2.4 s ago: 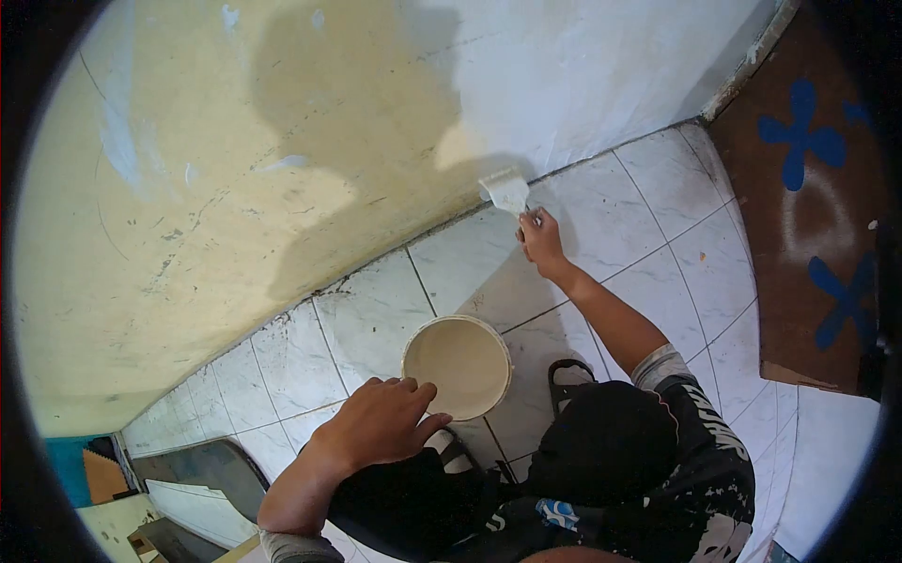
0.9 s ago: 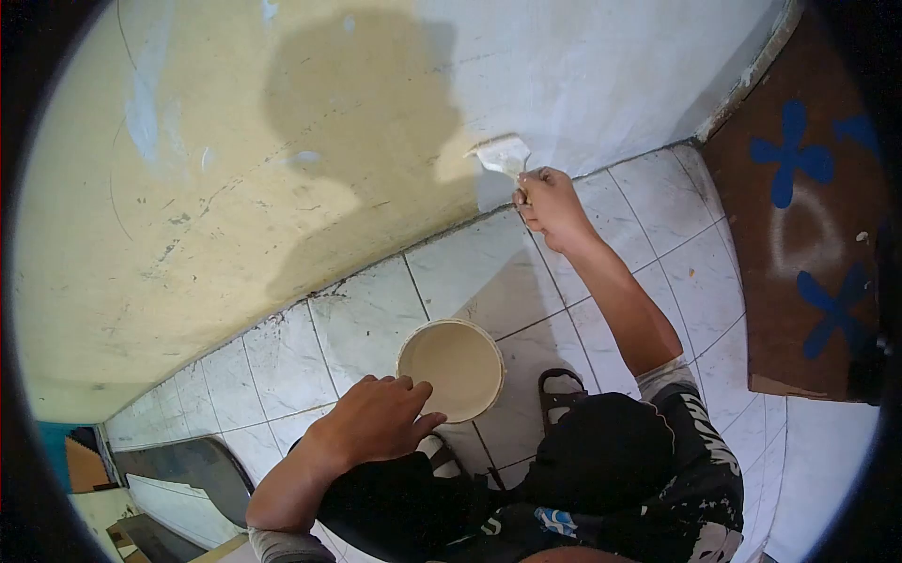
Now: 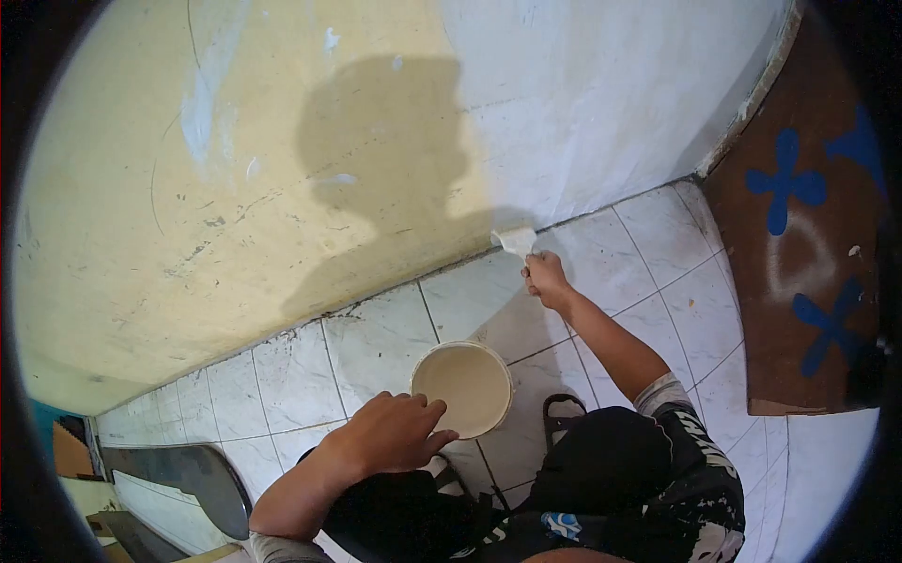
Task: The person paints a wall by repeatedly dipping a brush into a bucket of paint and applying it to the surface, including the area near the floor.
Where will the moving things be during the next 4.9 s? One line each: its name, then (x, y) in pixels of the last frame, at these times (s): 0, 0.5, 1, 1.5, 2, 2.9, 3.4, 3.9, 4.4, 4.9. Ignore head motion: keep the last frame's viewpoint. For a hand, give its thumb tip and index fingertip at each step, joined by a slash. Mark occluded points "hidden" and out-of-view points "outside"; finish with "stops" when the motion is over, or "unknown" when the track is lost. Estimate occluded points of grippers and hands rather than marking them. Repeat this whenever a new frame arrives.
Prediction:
white paintbrush: (519, 243) (521, 102) (518, 200) (550, 147) (552, 162) (607, 71) (571, 225) (586, 191) (598, 143) (577, 237)
left hand: (454, 434)/(429, 420) (455, 437)/(430, 422) (451, 432)/(429, 416) (457, 431)/(434, 416) (458, 425)/(440, 407) (459, 436)/(441, 415) (468, 430)/(449, 412) stops
right hand: (526, 252)/(527, 257) (541, 130)/(544, 142) (530, 221)/(531, 228) (564, 166)/(564, 175) (564, 186)/(564, 192) (626, 105)/(622, 120) (577, 238)/(577, 243) (594, 202)/(594, 211) (611, 165)/(604, 171) (585, 248)/(584, 255)

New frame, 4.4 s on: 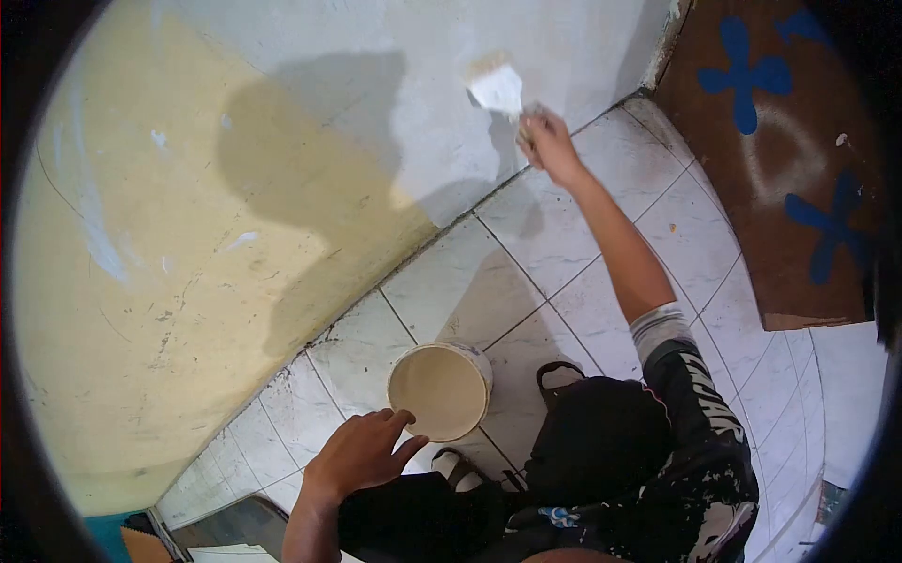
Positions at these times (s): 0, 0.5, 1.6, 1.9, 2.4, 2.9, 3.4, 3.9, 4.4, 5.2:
white paintbrush: (500, 93) (523, 195) (489, 181) (484, 223) (454, 160) (454, 204) (442, 189) (500, 93) (533, 180) (556, 16)
left hand: (423, 441)/(409, 425) (425, 442)/(411, 427) (419, 440)/(404, 423) (415, 441)/(401, 424) (412, 440)/(399, 422) (412, 443)/(398, 425) (416, 441)/(401, 423) (414, 431)/(400, 418) (415, 420)/(403, 413) (390, 454)/(381, 440)
right hand: (522, 113)/(518, 120) (535, 204)/(536, 212) (504, 203)/(507, 213) (495, 231)/(497, 242) (474, 174)/(477, 188) (467, 225)/(468, 232) (452, 204)/(458, 217) (526, 119)/(523, 133) (546, 193)/(549, 207) (589, 45)/(580, 63)

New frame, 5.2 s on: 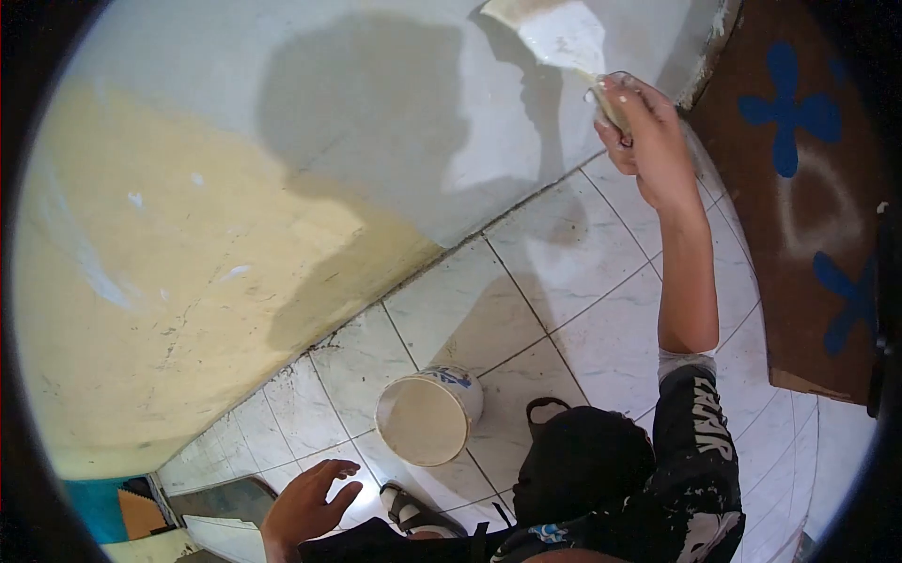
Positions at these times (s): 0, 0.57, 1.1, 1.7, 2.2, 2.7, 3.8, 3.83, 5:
white paintbrush: (568, 41) (429, 279) (364, 476) (423, 439) (421, 421) (418, 418) (415, 432) (417, 431) hidden
left hand: (359, 487)/(355, 471) (345, 508)/(341, 489) (332, 538)/(333, 515) (300, 529)/(292, 515) (315, 514)/(310, 493) (313, 519)/(308, 498) (311, 519)/(303, 503) (311, 519)/(303, 503) (319, 519)/(317, 493)
right hand: (608, 83)/(596, 104) (478, 295)/(486, 308) (375, 483)/(369, 462) (432, 437)/(427, 430) (429, 425)/(436, 421) (428, 430)/(437, 419) (428, 421)/(446, 429) (432, 421)/(450, 429) unknown

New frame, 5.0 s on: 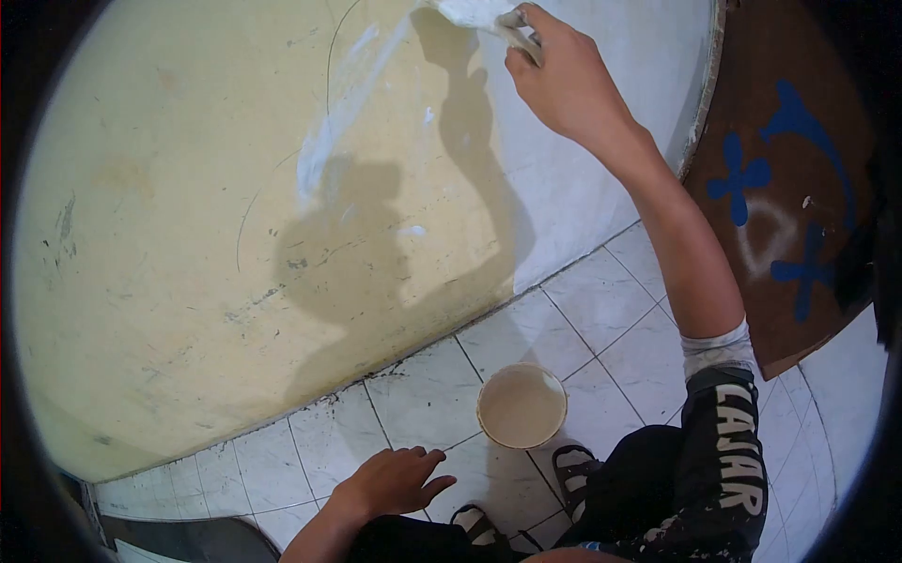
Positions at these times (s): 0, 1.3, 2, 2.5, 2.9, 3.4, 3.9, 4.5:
white paintbrush: (483, 14) (510, 258) (488, 123) (507, 237) (531, 95) (498, 264) (527, 121) (521, 272)
right hand: (513, 55)/(517, 33) (524, 278)/(523, 264) (505, 170)/(505, 138) (522, 249)/(519, 239) (513, 94)/(516, 80) (512, 279)/(509, 262) (535, 136)/(533, 122) (535, 285)/(532, 268)

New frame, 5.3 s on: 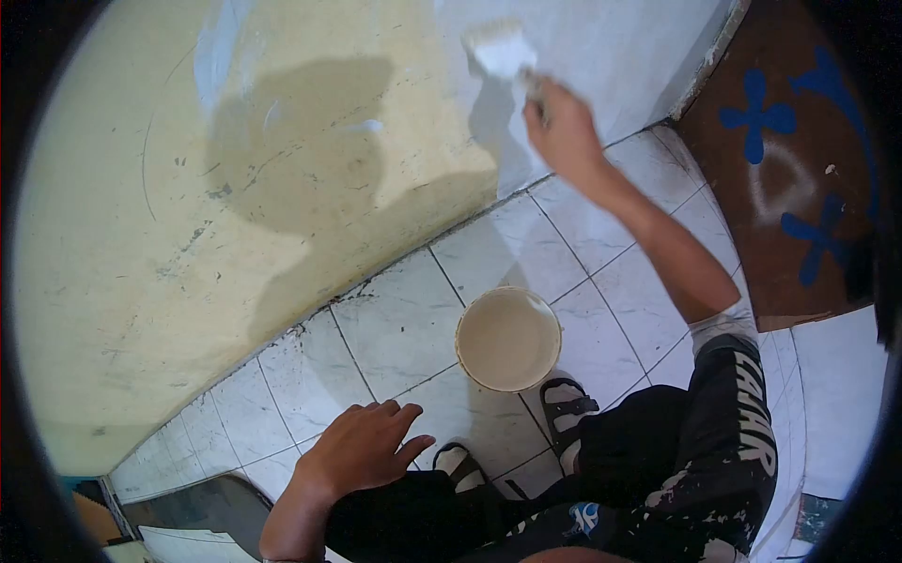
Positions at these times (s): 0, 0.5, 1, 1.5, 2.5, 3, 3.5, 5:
white paintbrush: (505, 56) (519, 151) (543, 20) (539, 178) (544, 191) (513, 339) (492, 341) (547, 326)
left hand: (434, 441)/(414, 415) (434, 446)/(414, 425) (437, 434)/(418, 412) (440, 434)/(421, 412) (433, 446)/(415, 419) (422, 461)/(406, 435) (415, 470)/(400, 441) (419, 462)/(403, 437)
right hand: (529, 103)/(526, 75) (536, 172)/(534, 158) (560, 59)/(559, 33) (551, 198)/(548, 179) (557, 197)/(557, 183) (544, 326)/(536, 319) (513, 339)/(508, 336) (578, 316)/(578, 333)

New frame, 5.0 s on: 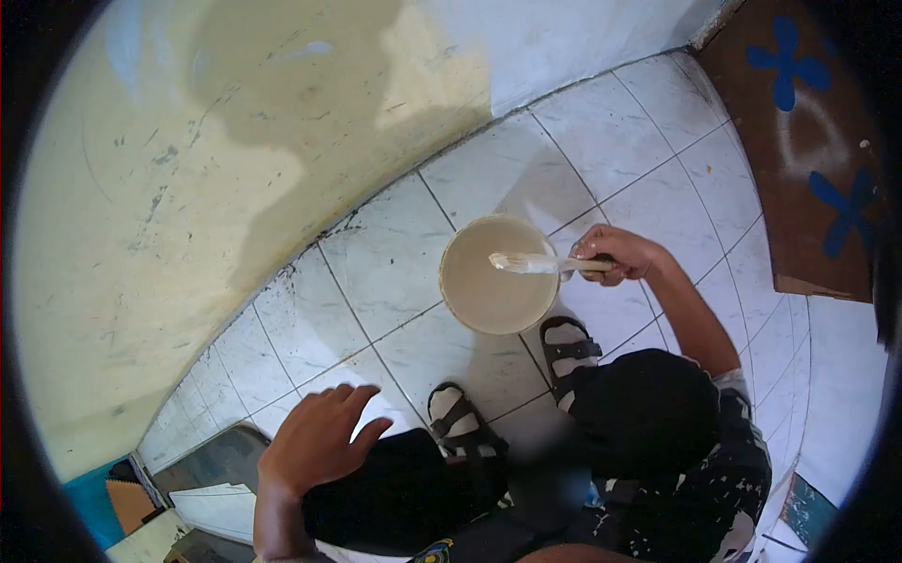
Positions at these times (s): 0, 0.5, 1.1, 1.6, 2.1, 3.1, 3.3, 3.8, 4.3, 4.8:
white paintbrush: (543, 263) (520, 137) (503, 138) (499, 135) (506, 135) (499, 126) (502, 136) (502, 81) (497, 126) (495, 56)
left hand: (388, 425)/(373, 394) (355, 439)/(340, 430) (352, 405)/(339, 394) (351, 406)/(338, 393) (353, 405)/(338, 393) (354, 407)/(338, 394) (354, 407)/(338, 394) (356, 406)/(340, 394) (356, 407)/(339, 397) (361, 396)/(345, 374)
right hand: (580, 254)/(579, 273) (540, 155)/(539, 163) (516, 154)/(516, 163) (509, 147)/(510, 154) (520, 151)/(522, 159) (518, 146)/(517, 156) (514, 151)/(515, 159) (517, 99)/(518, 108) (508, 140)/(511, 148) (518, 86)/(517, 92)

